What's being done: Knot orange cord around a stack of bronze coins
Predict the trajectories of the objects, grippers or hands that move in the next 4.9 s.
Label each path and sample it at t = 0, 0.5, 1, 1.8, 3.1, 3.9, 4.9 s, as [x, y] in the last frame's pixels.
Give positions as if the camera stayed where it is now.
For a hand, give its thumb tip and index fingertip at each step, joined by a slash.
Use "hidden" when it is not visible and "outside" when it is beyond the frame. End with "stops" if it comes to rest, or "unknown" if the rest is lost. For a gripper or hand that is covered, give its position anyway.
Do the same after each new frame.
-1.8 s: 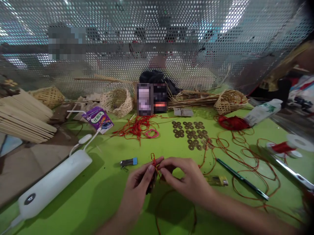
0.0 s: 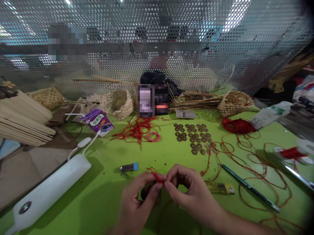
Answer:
stack of bronze coins: [147, 193] [147, 189] [147, 189] [150, 187] [157, 198] [159, 200] [160, 200]
orange-red knotting cord: [159, 180] [159, 177] [159, 179] [161, 177] [167, 189] [171, 194] [171, 192]
left hand: [159, 185]/[163, 180] [161, 182]/[162, 185] [162, 182]/[162, 186] [165, 181]/[163, 180] [168, 197]/[163, 189] [172, 199]/[167, 198] [173, 197]/[168, 198]
right hand: [163, 186]/[167, 188] [168, 187]/[169, 190] [167, 188]/[169, 191] [170, 188]/[172, 191] [171, 192]/[168, 191] [177, 194]/[171, 198] [178, 194]/[171, 196]

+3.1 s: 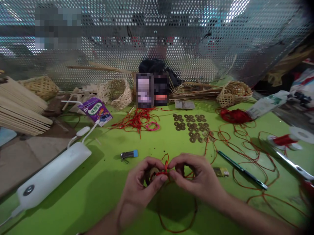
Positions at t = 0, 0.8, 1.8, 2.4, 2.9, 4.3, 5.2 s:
stack of bronze coins: [156, 178] [158, 180] [159, 180] [162, 180] [160, 179] [156, 186] [158, 185]
orange-red knotting cord: [166, 170] [169, 175] [169, 173] [171, 173] [167, 172] [170, 179] [175, 178]
left hand: [166, 177]/[162, 171] [171, 178]/[165, 179] [171, 177]/[166, 178] [174, 177]/[168, 178] [169, 172]/[165, 175] [169, 185]/[168, 183] [171, 184]/[171, 182]
right hand: [170, 173]/[167, 172] [175, 175]/[169, 177] [176, 174]/[169, 176] [178, 174]/[173, 178] [173, 177]/[171, 179] [177, 180]/[178, 184] [181, 174]/[180, 181]

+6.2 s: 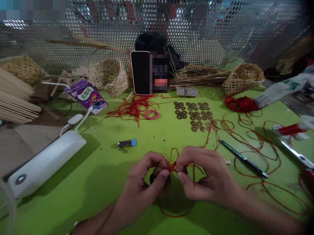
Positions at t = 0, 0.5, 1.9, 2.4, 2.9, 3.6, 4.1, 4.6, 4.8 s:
stack of bronze coins: [158, 176] [159, 176] [162, 184] [160, 175] [160, 176] [156, 172] [153, 170] stops
orange-red knotting cord: [171, 168] [171, 168] [168, 167] [168, 165] [168, 165] [166, 160] stops
left hand: [169, 170]/[167, 172] [166, 169]/[167, 169] [167, 165]/[164, 172] [167, 167]/[167, 169] [166, 168]/[167, 170] [162, 163]/[160, 163] stops
right hand: [181, 172]/[180, 177] [180, 173]/[178, 177] [177, 169]/[173, 173] [177, 169]/[172, 172] [177, 168]/[172, 173] [172, 166]/[170, 166] [174, 167]/[172, 170] [174, 170]/[173, 173] [174, 171]/[173, 172]

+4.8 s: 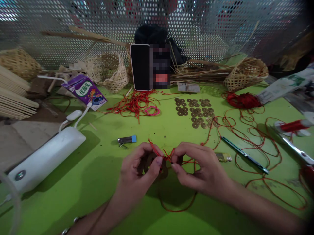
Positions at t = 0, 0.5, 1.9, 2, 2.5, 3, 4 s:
stack of bronze coins: [155, 166] [159, 164] [158, 166] [157, 165] [154, 166] [146, 160] [152, 161]
orange-red knotting cord: [167, 157] [168, 157] [168, 153] [167, 153] [171, 164] [164, 160] [169, 158]
left hand: [162, 158]/[160, 159] [165, 160]/[165, 156] [166, 159]/[169, 158] [165, 158]/[169, 157] [163, 157]/[168, 157] [157, 152]/[160, 153] [165, 160]/[164, 157]
right hand: [175, 167]/[175, 168] [174, 162]/[172, 162] [175, 155]/[168, 146] [175, 152]/[169, 148] [187, 178]/[186, 189] [178, 189]/[176, 199] [178, 163]/[176, 168]

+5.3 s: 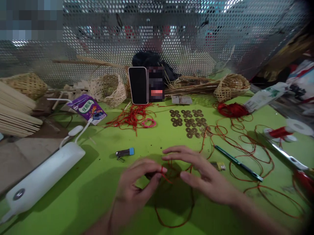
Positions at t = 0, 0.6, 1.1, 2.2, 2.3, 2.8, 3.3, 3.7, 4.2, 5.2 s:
stack of bronze coins: [152, 176] [154, 180] hidden [163, 182] [163, 182] [154, 179] [140, 175] [143, 181] [140, 170] [148, 185]
orange-red knotting cord: [165, 176] [167, 181] [166, 180] [171, 183] [171, 183] [167, 176] [153, 165] [160, 175] [163, 178] [165, 182]
left hand: [160, 174]/[167, 174] [162, 179]/[169, 181] [158, 181]/[167, 183] [163, 180]/[170, 169] [167, 184]/[171, 171] [165, 174]/[163, 183] [152, 167]/[150, 178] [160, 174]/[157, 185] [153, 163]/[154, 164] [161, 181]/[164, 189]
right hand: [175, 177]/[164, 165] [167, 180]/[168, 179] [168, 182]/[167, 183] [174, 182]/[173, 187] [175, 183]/[173, 187] [174, 179]/[168, 172] [170, 180]/[158, 164] [163, 180]/[157, 181] [170, 203]/[170, 212] [168, 179]/[164, 179]

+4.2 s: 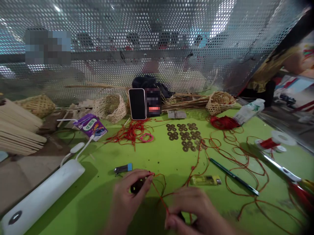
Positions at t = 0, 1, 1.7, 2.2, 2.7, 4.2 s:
stack of bronze coins: [138, 186] [146, 202] hidden hidden [150, 212] [138, 190]
orange-red knotting cord: [160, 195] [162, 198] [163, 211] [164, 211] [176, 189] [154, 188]
left hand: [150, 179]/[152, 179] [159, 197]/[161, 206] unknown
right hand: [165, 219]/[166, 231] [164, 195]/[161, 196] [163, 216]/[162, 211] [172, 213]/[166, 212] [181, 170]/[183, 171] [169, 203]/[172, 216]

